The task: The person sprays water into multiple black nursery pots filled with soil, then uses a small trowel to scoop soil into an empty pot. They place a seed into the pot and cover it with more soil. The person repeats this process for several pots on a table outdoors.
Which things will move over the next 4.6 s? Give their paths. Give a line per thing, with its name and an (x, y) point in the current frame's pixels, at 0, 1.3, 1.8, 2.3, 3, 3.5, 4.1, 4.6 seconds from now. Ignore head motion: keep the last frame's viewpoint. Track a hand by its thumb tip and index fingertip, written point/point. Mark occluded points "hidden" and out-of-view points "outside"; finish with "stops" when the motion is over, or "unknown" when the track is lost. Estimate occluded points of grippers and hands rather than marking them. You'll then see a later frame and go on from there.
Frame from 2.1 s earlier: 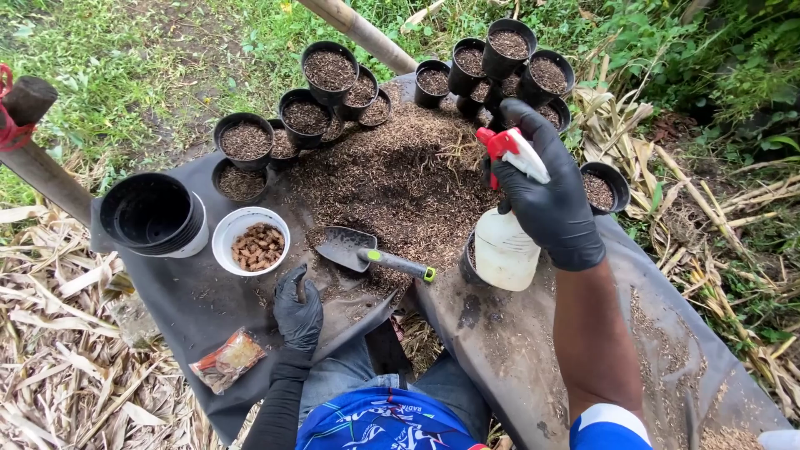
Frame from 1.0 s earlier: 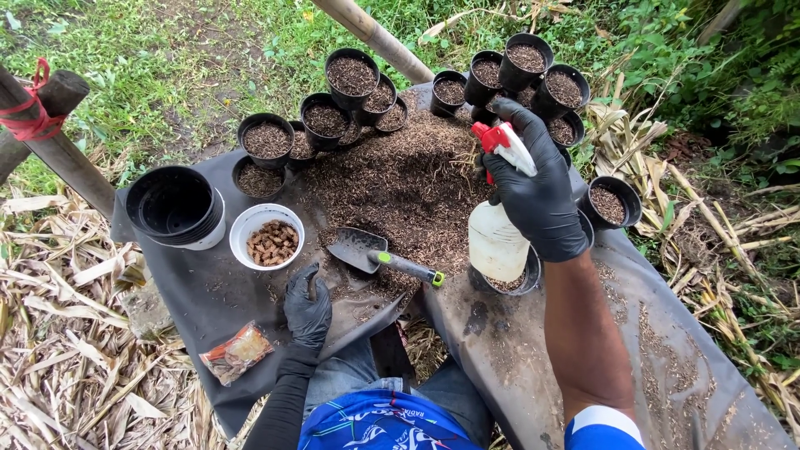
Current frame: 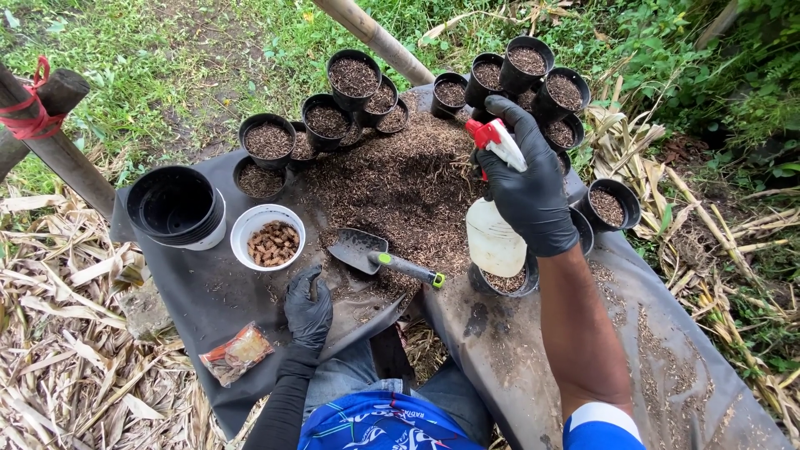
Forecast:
white spray bottle with red nozzle: (496, 214) (497, 212) (495, 212) (486, 221) (454, 235) (431, 242) (419, 243) (425, 240)
right hand: (481, 145)/(492, 101) (483, 144)/(497, 99) (479, 144)/(498, 99) (470, 154)/(479, 112) (424, 175)/(431, 129) (399, 187)/(403, 141) (384, 195)/(388, 140) (390, 194)/(396, 141)

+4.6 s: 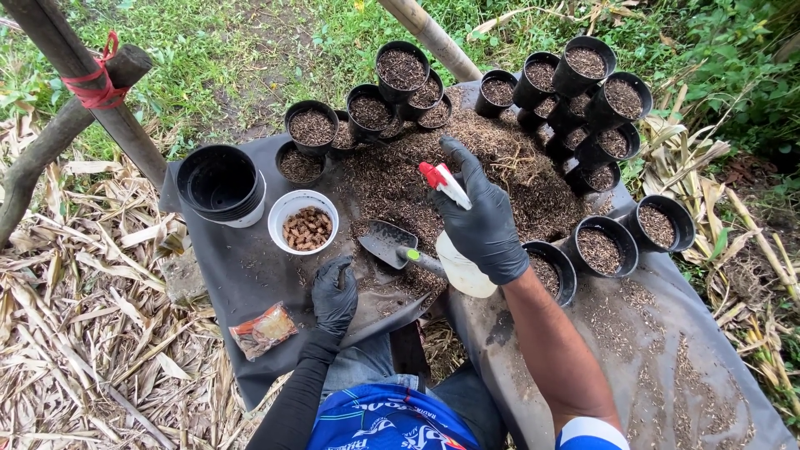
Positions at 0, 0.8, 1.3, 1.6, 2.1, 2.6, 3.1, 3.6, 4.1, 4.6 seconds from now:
white spray bottle with red nozzle: (461, 243) (446, 260) (446, 260) (452, 257) (462, 249) (482, 247) (533, 248) (572, 273) (557, 285) (550, 288)
right hand: (430, 191)/(443, 138) (407, 216)/(409, 158) (411, 220)/(410, 167) (423, 214)/(423, 170) (437, 200)/(445, 161) (457, 189)/(474, 145) (539, 181)/(575, 140) (583, 203)/(635, 160) (561, 220)/(597, 175) (546, 221)/(579, 174)

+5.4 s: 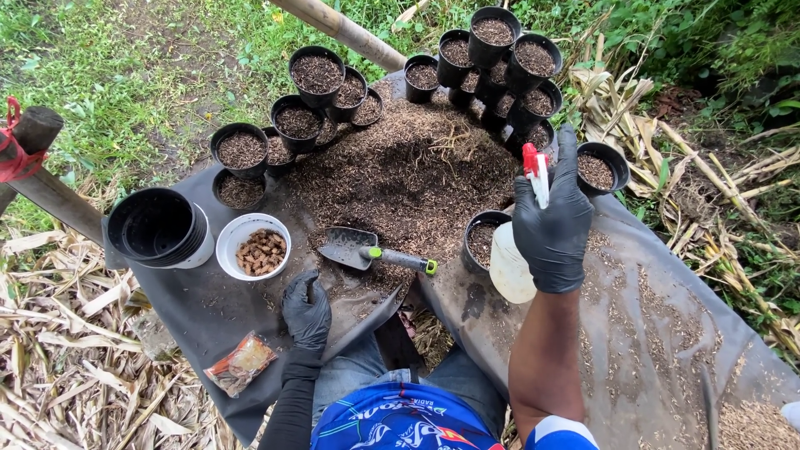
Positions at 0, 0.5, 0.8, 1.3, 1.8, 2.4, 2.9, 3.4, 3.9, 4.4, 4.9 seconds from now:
white spray bottle with red nozzle: (518, 238) (524, 240) (530, 244) (539, 233) (549, 228) (560, 233) (573, 235) (591, 240) (595, 242) (590, 242) (599, 245)
right hand: (517, 175)/(564, 124) (526, 173)/(559, 131) (535, 174)/(572, 134) (552, 169)/(601, 131) (568, 164)/(629, 125) (592, 171)/(642, 136) (608, 174)/(650, 138) (623, 177)/(688, 140) (632, 188)/(714, 148) (627, 192)/(706, 153) (639, 186)/(705, 157)

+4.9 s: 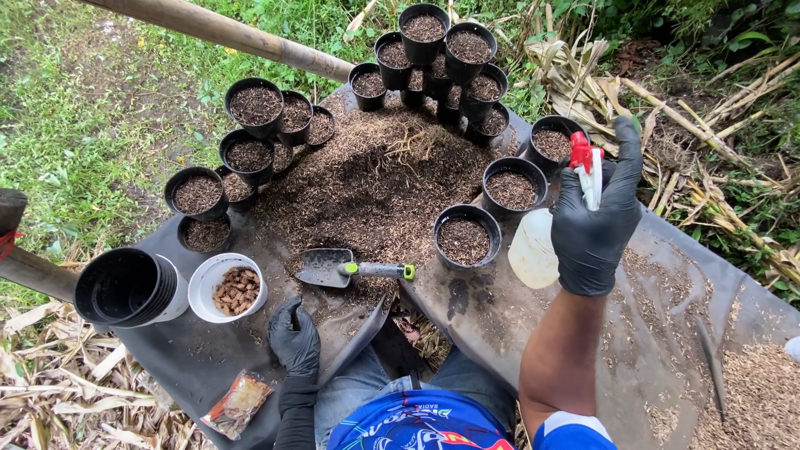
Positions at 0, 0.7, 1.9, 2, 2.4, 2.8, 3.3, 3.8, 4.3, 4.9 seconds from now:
white spray bottle with red nozzle: (545, 226) (550, 227) (560, 238) (560, 240) (559, 246) (554, 247) (548, 242) (553, 243) (555, 255) (545, 261)
right hand: (571, 160)/(623, 121) (578, 172)/(623, 126) (577, 170)/(619, 149) (578, 172)/(637, 142) (572, 179)/(623, 151) (572, 193)/(609, 160) (562, 188)/(614, 150) (569, 188)/(618, 154) (571, 200)/(615, 169) (558, 215)/(595, 185)

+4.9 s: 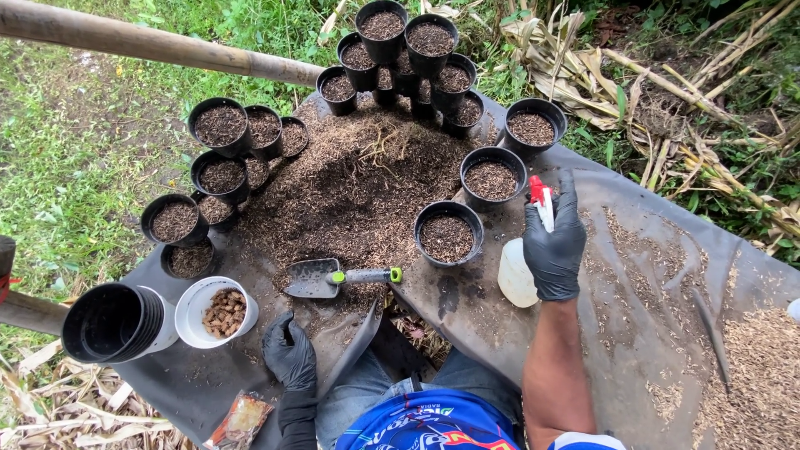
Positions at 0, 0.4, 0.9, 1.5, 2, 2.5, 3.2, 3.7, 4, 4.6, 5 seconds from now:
white spray bottle with red nozzle: (524, 252) (522, 252) (526, 251) (525, 253) (519, 253) (521, 256) (518, 240) (515, 218) (506, 211) (492, 215) (479, 217)
right hand: (532, 204)/(566, 170) (526, 206)/(544, 179) (538, 207)/(558, 182) (537, 214)/(554, 189) (528, 221)/(568, 183) (543, 231)/(565, 203) (534, 209)/(561, 175) (535, 183)/(587, 132) (526, 169)/(577, 107) (506, 169)/(538, 115) (491, 170)/(517, 117)

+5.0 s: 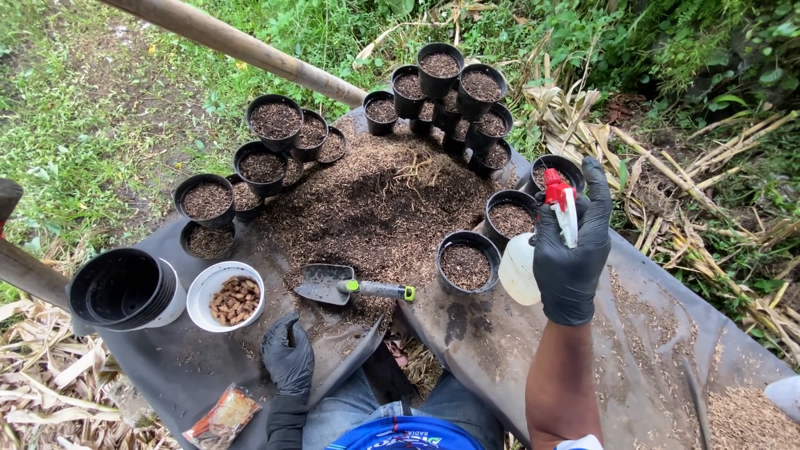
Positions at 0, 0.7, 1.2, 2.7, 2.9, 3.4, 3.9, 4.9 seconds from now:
white spray bottle with red nozzle: (531, 246) (509, 243) (499, 249) (458, 270) (461, 272) (500, 277) (505, 278) (542, 293)
right hand: (549, 206)/(586, 165) (530, 199)/(552, 170) (516, 203)/(546, 166) (460, 221)/(483, 176) (461, 222)/(491, 175) (512, 223)/(533, 193) (517, 225)/(534, 194) (559, 239)/(592, 206)

